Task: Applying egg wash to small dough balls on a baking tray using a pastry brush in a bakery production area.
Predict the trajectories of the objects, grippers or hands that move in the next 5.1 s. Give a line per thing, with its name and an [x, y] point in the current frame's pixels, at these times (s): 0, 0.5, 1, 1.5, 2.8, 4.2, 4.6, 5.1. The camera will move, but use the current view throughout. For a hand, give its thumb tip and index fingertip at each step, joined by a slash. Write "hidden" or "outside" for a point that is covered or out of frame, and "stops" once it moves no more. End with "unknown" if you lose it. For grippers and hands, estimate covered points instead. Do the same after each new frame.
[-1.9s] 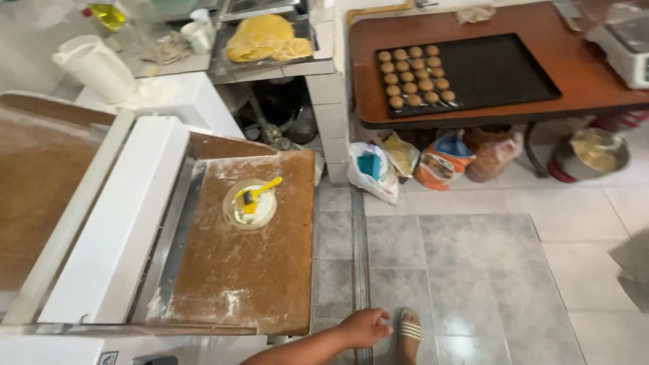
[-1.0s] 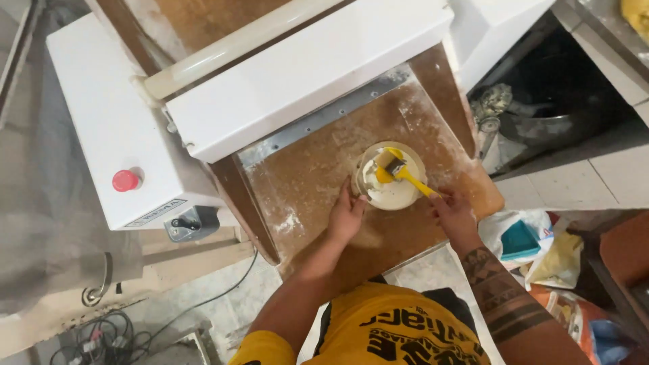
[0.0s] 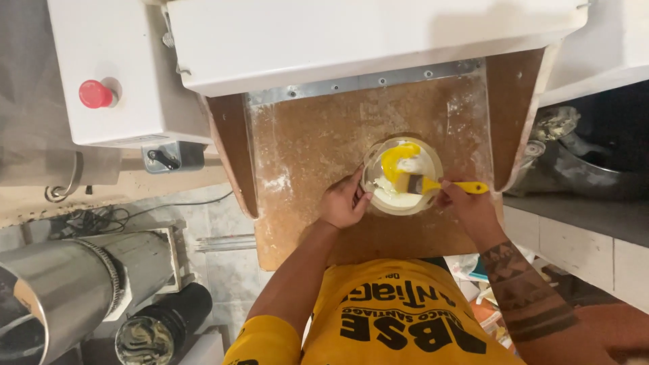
yellow-handled pastry brush: [436, 186] [430, 176] [442, 171] [426, 191] [424, 189] [430, 204] [439, 198] [433, 206]
left hand: [370, 194]/[363, 166] [369, 193]/[363, 166] [370, 192]/[364, 165] [370, 193]/[365, 166] [370, 194]/[365, 166] [368, 200]/[353, 172] [364, 180]/[353, 172] [365, 183]/[351, 174]
right hand: [442, 179]/[441, 176] [441, 179]/[439, 176] [449, 175]/[445, 172] [431, 188]/[428, 186] [430, 185]/[428, 182] [439, 204]/[438, 203] [441, 206]/[443, 203] [442, 206]/[443, 208]

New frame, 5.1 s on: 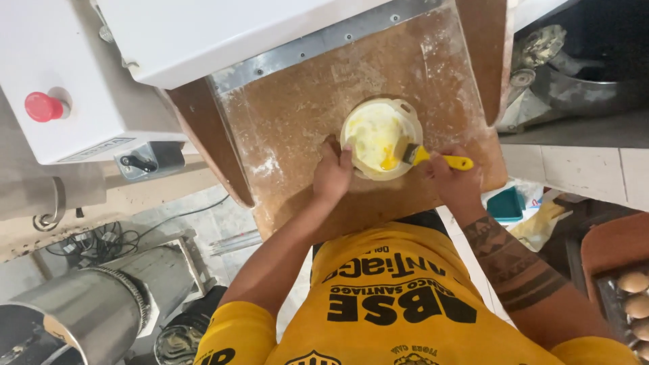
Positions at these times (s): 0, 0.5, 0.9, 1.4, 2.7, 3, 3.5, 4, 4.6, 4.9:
yellow-handled pastry brush: [427, 157] [440, 143] [422, 136] [416, 128] [406, 142] [402, 151] [412, 147] [407, 146] [407, 155] [416, 141]
translucent plastic bowl of egg wash: [381, 139] [384, 144] [385, 147] stops
left hand: [352, 148]/[337, 143] [351, 150]/[347, 130] [350, 151]/[348, 134] stops
right hand: [436, 154]/[437, 156] [445, 139]/[443, 141] [420, 141]/[419, 137] [424, 129]/[422, 129] [418, 137]/[416, 136] [408, 144]/[404, 142] [417, 142]/[415, 139] [409, 142]/[406, 138] [412, 150]/[404, 144] [416, 145]/[409, 141]

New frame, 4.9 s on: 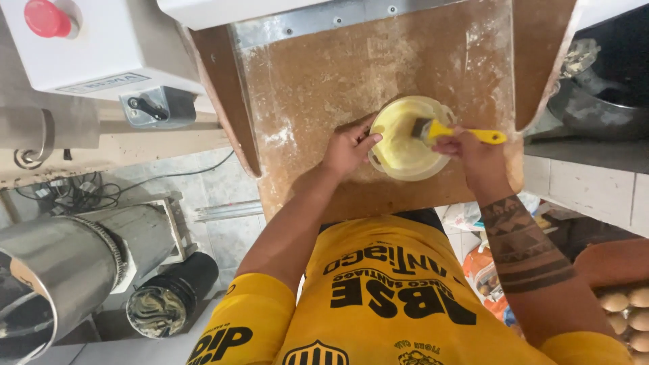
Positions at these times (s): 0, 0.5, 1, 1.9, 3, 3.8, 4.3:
yellow-handled pastry brush: [447, 132] [436, 136] [436, 136] [427, 136] [443, 121] [468, 104] [465, 129]
translucent plastic bowl of egg wash: [412, 138] [414, 138] [414, 136] [415, 138] [418, 133] [416, 123] [414, 123]
right hand: [448, 136]/[440, 131] [450, 127]/[442, 124] [442, 133]/[437, 130] [441, 127]/[436, 123] [447, 117]/[438, 117] [472, 108]/[463, 107] [477, 119]/[469, 118]

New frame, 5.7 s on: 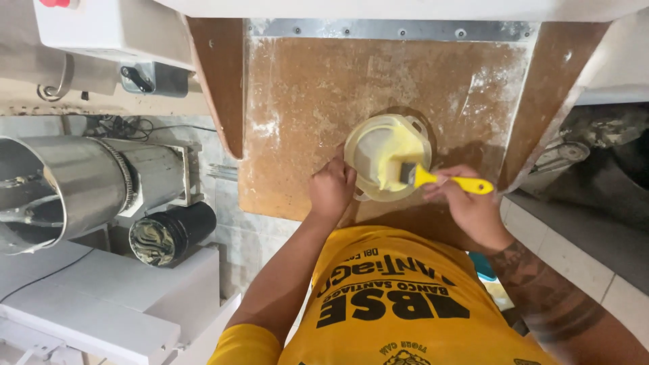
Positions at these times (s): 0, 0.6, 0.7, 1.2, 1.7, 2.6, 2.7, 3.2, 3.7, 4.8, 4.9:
yellow-handled pastry brush: [431, 178] [417, 181] [425, 159] [410, 163] [450, 157] [417, 165] [427, 141] [423, 147] [424, 161] [423, 157] [405, 144]
left hand: [347, 166]/[343, 142] [347, 163]/[345, 139] [348, 165]/[345, 142] [348, 165]/[342, 142] [364, 165]/[350, 161] [355, 170]/[348, 156] [354, 170]/[348, 155] [356, 169]/[350, 150] [357, 168]/[350, 153] [360, 164]/[353, 146] [361, 164]/[353, 147]
right hand: [441, 177]/[436, 170] [427, 173]/[424, 166] [422, 172]/[420, 165] [423, 163]/[418, 156] [452, 161]/[446, 154] [421, 165]/[417, 159] [428, 152]/[425, 148] [413, 156]/[411, 153] [419, 164]/[419, 161] [413, 162]/[415, 162] [408, 157]/[408, 154]

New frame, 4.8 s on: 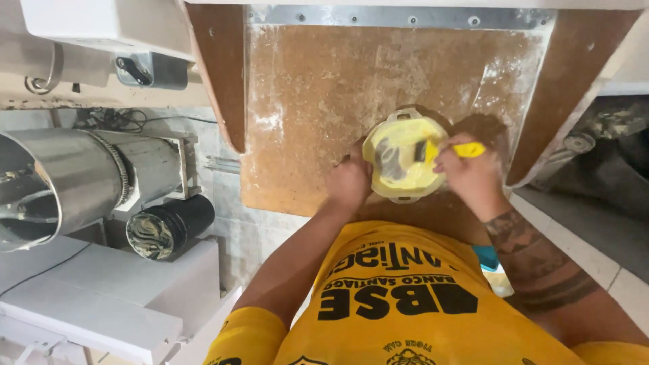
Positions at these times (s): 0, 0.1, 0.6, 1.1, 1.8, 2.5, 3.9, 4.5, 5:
yellow-handled pastry brush: [437, 151] [418, 138] [453, 142] [430, 136] [441, 155] [415, 170] [455, 164] [450, 175] [458, 165]
translucent plastic bowl of egg wash: [406, 156] [405, 148] [406, 154] [407, 154] [408, 153] [406, 154] [404, 141] [404, 145] [403, 139]
left hand: [369, 158]/[361, 140] [370, 158]/[362, 140] [366, 158]/[361, 139] [368, 158]/[362, 140] [369, 158]/[360, 141] [369, 158]/[363, 137] [361, 153]/[357, 126] stops
right hand: [426, 156]/[428, 156] [422, 151]/[421, 148] [450, 150]/[446, 150] [426, 149]/[423, 145] [434, 166]/[435, 158] [422, 170]/[420, 162] [455, 170]/[452, 166] [457, 171]/[453, 167] [464, 169]/[458, 167]

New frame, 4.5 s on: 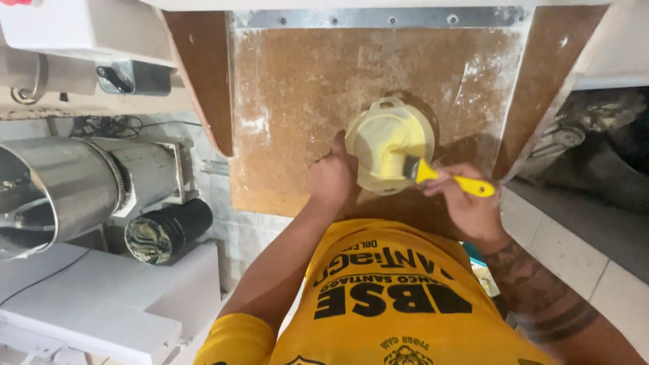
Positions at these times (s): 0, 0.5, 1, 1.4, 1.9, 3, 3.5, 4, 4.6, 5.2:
yellow-handled pastry brush: [433, 175] [440, 165] [425, 185] [425, 185] [442, 156] [439, 151] [420, 181] [441, 157] [420, 179] [424, 179]

